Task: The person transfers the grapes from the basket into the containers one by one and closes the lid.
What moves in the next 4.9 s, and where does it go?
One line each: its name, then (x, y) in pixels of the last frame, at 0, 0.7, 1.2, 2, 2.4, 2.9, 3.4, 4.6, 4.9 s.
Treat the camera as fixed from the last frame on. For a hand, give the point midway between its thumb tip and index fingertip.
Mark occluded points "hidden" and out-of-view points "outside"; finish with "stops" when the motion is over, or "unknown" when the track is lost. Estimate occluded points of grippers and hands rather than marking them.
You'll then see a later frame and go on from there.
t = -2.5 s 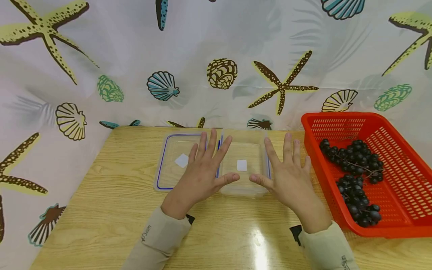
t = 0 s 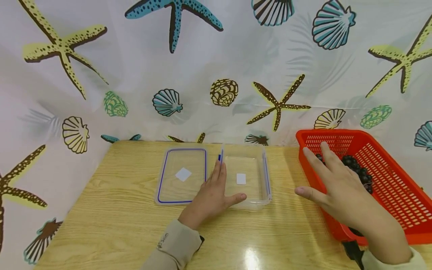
bunch of dark grapes: (333, 168) (333, 168) (333, 168) (333, 168) (333, 168) (333, 168) (332, 168) (342, 151) (343, 149)
right hand: (279, 165) (299, 154) (311, 149) (309, 147) (302, 156) unknown

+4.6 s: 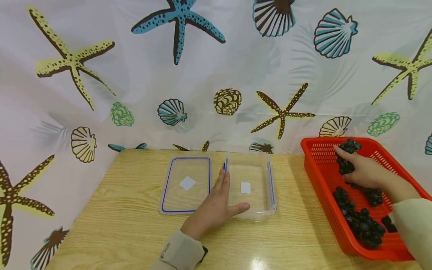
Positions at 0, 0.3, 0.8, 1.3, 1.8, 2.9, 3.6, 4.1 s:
bunch of dark grapes: (348, 159) (348, 157) (340, 154) (325, 151) (307, 155) (257, 169) (239, 180) (239, 182)
right hand: (313, 159) (312, 156) (304, 154) (292, 154) (277, 157) (235, 169) (221, 173) (225, 174)

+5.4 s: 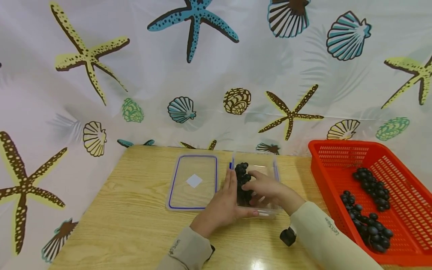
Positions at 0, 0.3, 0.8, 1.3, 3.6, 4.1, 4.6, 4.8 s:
bunch of dark grapes: (373, 188) (373, 188) (373, 188) (373, 188) (370, 188) (372, 189) (366, 192) (366, 195)
right hand: (232, 173) (234, 172) (236, 168) (260, 145) (328, 168) (325, 172) stops

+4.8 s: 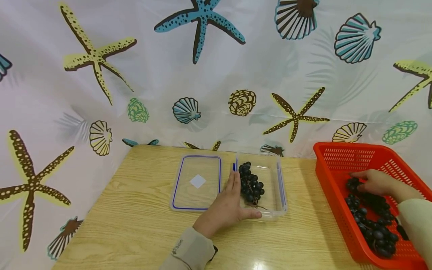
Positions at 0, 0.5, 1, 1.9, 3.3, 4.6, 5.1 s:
bunch of dark grapes: (372, 199) (370, 199) (371, 200) (371, 181) (331, 167) (268, 183) (267, 184)
right hand: (328, 176) (322, 178) (323, 184) (329, 162) (295, 148) (244, 156) (251, 154)

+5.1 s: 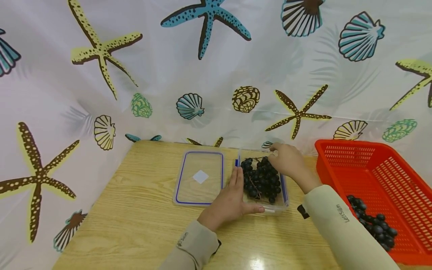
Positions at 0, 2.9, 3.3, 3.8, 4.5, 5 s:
bunch of dark grapes: (269, 180) (282, 174) stops
bunch of dark grapes: (375, 224) (371, 212) (374, 209) (377, 202) (372, 190) (364, 175)
right hand: (253, 150) (317, 191) (319, 187) (325, 178) (328, 168) (322, 157)

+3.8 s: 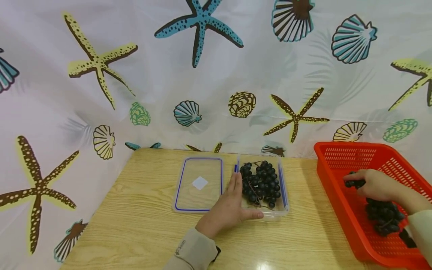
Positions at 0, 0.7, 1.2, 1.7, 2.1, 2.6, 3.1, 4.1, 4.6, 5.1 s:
bunch of dark grapes: (377, 205) (370, 193) (359, 178) (334, 171) (301, 173) (269, 181) (250, 186) (249, 189) (250, 192) (253, 194)
right hand: (326, 181) (327, 171) (320, 160) (297, 151) (272, 152) (244, 162) (225, 169) (223, 168) (227, 174) (227, 177)

